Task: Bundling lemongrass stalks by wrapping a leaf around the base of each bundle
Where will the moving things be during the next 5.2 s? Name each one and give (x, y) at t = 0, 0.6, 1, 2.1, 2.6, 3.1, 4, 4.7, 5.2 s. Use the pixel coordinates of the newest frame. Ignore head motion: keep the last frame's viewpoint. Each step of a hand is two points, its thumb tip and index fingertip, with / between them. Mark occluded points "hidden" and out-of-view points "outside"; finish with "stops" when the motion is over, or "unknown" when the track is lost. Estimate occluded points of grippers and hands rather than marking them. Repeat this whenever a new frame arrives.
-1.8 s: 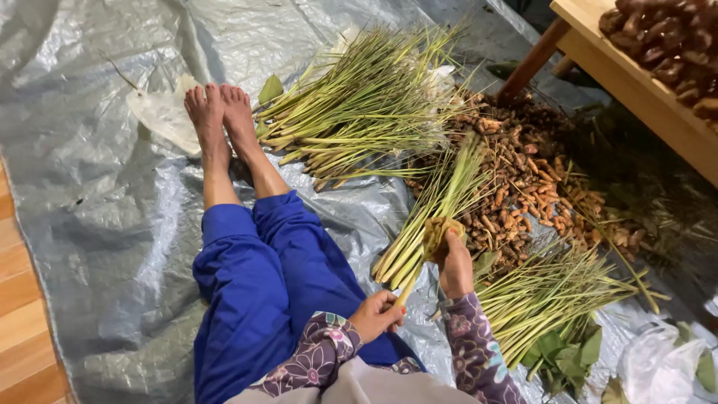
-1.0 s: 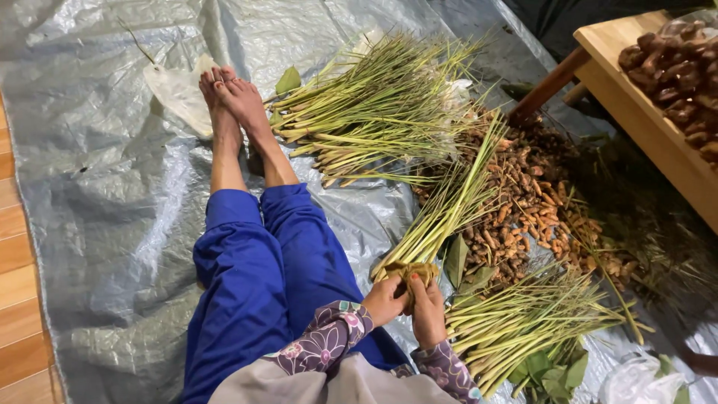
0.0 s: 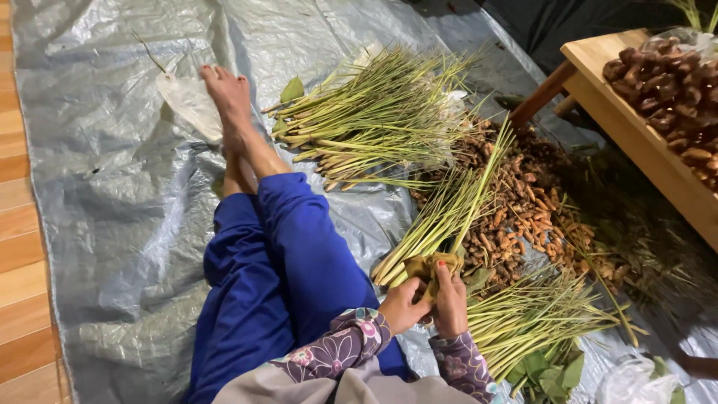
yellow-brown rag: (433, 269) (431, 256) (433, 245) (434, 243) (452, 235) (422, 253) (439, 242) (453, 231) (419, 264)
lemongrass stalk: (469, 220) (463, 217) (455, 223) (451, 222) (457, 233) (438, 223) (449, 226) (453, 231) (437, 233)
left hand: (433, 296)/(428, 296) (423, 294)/(420, 293) (420, 293)/(414, 294) (416, 284)/(424, 280) (416, 290)/(424, 285) (411, 280)/(418, 272) (414, 287)/(423, 279) (414, 290)/(420, 282) (411, 282)/(420, 278)
right hand: (435, 265)/(427, 264) (438, 248)/(426, 251) (440, 238)/(428, 239) (446, 239)/(430, 240) (463, 228)/(449, 230) (436, 248)/(429, 241) (444, 235)/(430, 229) (471, 226)/(448, 226) (418, 264)/(410, 261)

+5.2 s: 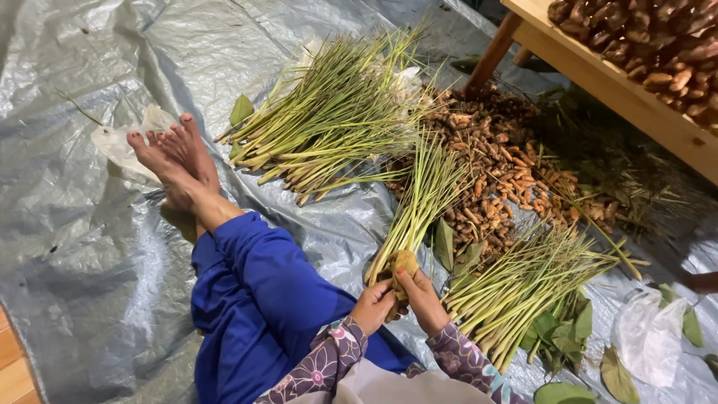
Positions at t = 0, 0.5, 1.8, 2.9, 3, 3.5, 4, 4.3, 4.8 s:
yellow-brown rag: (402, 270) (409, 256) (419, 236) (411, 250) (413, 246) (419, 231) (433, 224) (394, 270) (396, 265)
lemongrass stalk: (413, 233) (418, 229) (419, 240) (414, 242) (416, 242) (417, 242) (426, 231) (411, 221) (417, 215)
left hand: (398, 290)/(407, 282) (400, 291)/(407, 295) (403, 297)/(410, 295) (402, 301)/(395, 300) (402, 301)/(397, 301) (403, 302)/(397, 298) (395, 296)/(403, 287) (393, 288)/(393, 277) (403, 298)/(401, 283)
right hand: (400, 271)/(392, 268) (404, 253)/(396, 257) (428, 227)/(414, 223) (410, 248)/(398, 255) (414, 244)/(405, 247) (422, 225)/(413, 229) (444, 221)/(429, 222) (387, 278)/(383, 287) (395, 267)/(389, 270)

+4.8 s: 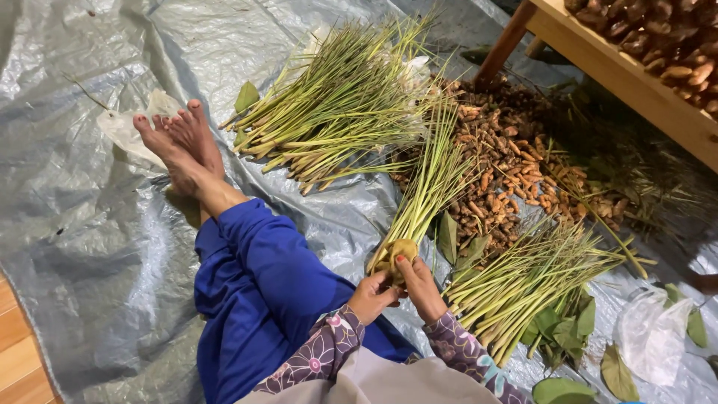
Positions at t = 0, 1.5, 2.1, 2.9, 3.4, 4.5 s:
yellow-brown rag: (401, 256) (437, 208) (397, 272) (412, 244) (433, 227) (420, 229)
lemongrass stalk: (423, 206) (433, 202) (419, 202) (425, 217) (431, 234) (414, 247)
left hand: (407, 290)/(405, 274) (404, 293)/(402, 271) (398, 282)/(396, 279) (408, 296)/(408, 277) (408, 309)/(413, 297) (398, 290)/(408, 297)
right hand: (399, 258)/(393, 262) (438, 210)/(427, 222) (381, 269)/(383, 267) (408, 240)/(402, 242) (438, 219)/(428, 222) (422, 220)/(408, 229)

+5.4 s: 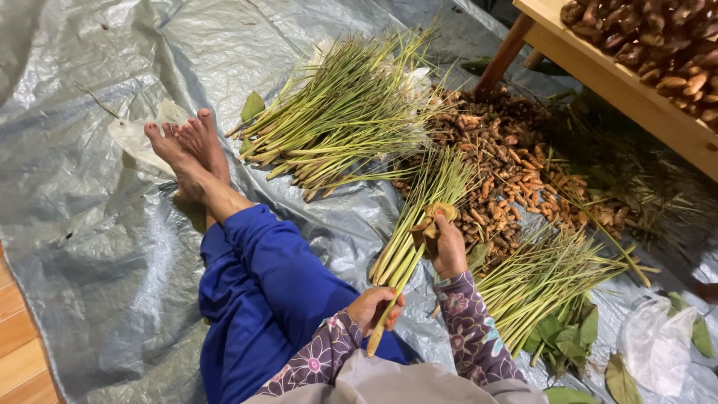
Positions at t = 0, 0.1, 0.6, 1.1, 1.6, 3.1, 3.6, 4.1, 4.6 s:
yellow-brown rag: (435, 221) (439, 217) (459, 201) (466, 188) (494, 185) (416, 251) (429, 233) (451, 218) (396, 276)
lemongrass stalk: (417, 255) (417, 255) (419, 254) (417, 252) (421, 247) (424, 236) (426, 239) (443, 231) (419, 208)
left hand: (396, 294)/(401, 304) (393, 296)/(399, 304) (390, 297)/(395, 304) (388, 297)/(395, 304) (397, 291)/(406, 296) (408, 296)/(411, 281) (408, 298)/(410, 285) (395, 297)/(411, 286) (399, 288)/(399, 268)
right hand: (439, 214)/(431, 218) (445, 212)/(435, 215) (462, 195)/(453, 199) (469, 181)/(461, 187) (506, 182)/(493, 178) (422, 240)/(405, 244) (437, 217)/(421, 219) (465, 201)/(445, 198) (400, 278)/(391, 295)

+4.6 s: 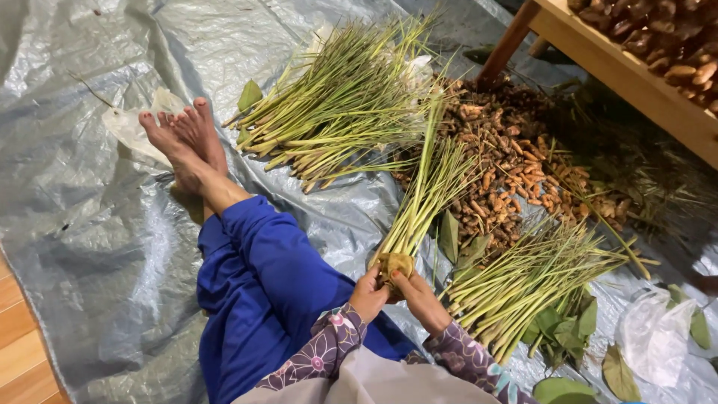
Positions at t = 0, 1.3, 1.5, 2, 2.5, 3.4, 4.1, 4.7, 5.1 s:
yellow-brown rag: (395, 268) (419, 235) (394, 256) (409, 245) (420, 238) (414, 240) (401, 250) (428, 231) (438, 221)
lemongrass stalk: (418, 200) (425, 196) (420, 192) (421, 200) (418, 204) (431, 211) (428, 208) (436, 218) (438, 218)
left hand: (398, 280)/(398, 261) (399, 282)/(397, 269) (395, 277)/(397, 274) (402, 288)/(404, 274) (395, 278)/(399, 272) (394, 279)/(398, 280) (394, 277)/(397, 282) (400, 287)/(406, 280) (400, 289)/(407, 280)
right hand: (399, 271)/(389, 287) (431, 229)/(410, 228) (386, 269)/(380, 277) (402, 244)/(391, 246) (425, 238)/(403, 234) (409, 239)/(388, 249) (396, 251)/(385, 273) (427, 228)/(422, 222) (434, 223)/(480, 229)

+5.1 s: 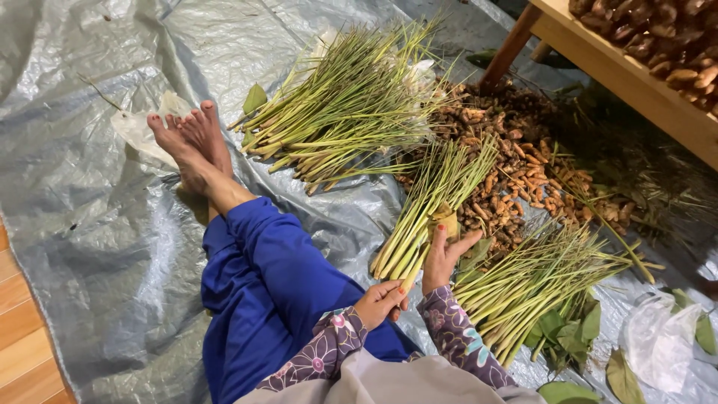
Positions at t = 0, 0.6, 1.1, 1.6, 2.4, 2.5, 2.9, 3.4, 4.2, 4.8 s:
yellow-brown rag: (442, 223) (434, 228) (455, 216) (402, 264) (436, 230) (439, 226) (453, 224) (404, 268) (438, 247) (418, 244)
lemongrass stalk: (442, 221) (444, 219) (453, 217) (431, 211) (445, 214) (447, 214) (453, 210) (431, 214) (455, 215) (435, 207)
left hand: (404, 291)/(411, 282) (403, 288)/(409, 280) (405, 290)/(412, 286) (395, 279)/(401, 285) (403, 288)/(409, 289) (404, 289)/(410, 290) (402, 286)/(409, 294) (394, 279)/(403, 277) (399, 283)/(404, 290) (386, 271)/(395, 274)
right hand: (438, 226)/(484, 232) (434, 225)/(427, 227) (471, 206)/(454, 205) (397, 266)/(389, 272) (438, 223)/(432, 228) (442, 220)/(434, 226) (473, 211)/(454, 206) (400, 274)/(394, 276) (430, 242)/(429, 245) (408, 244)/(412, 253)

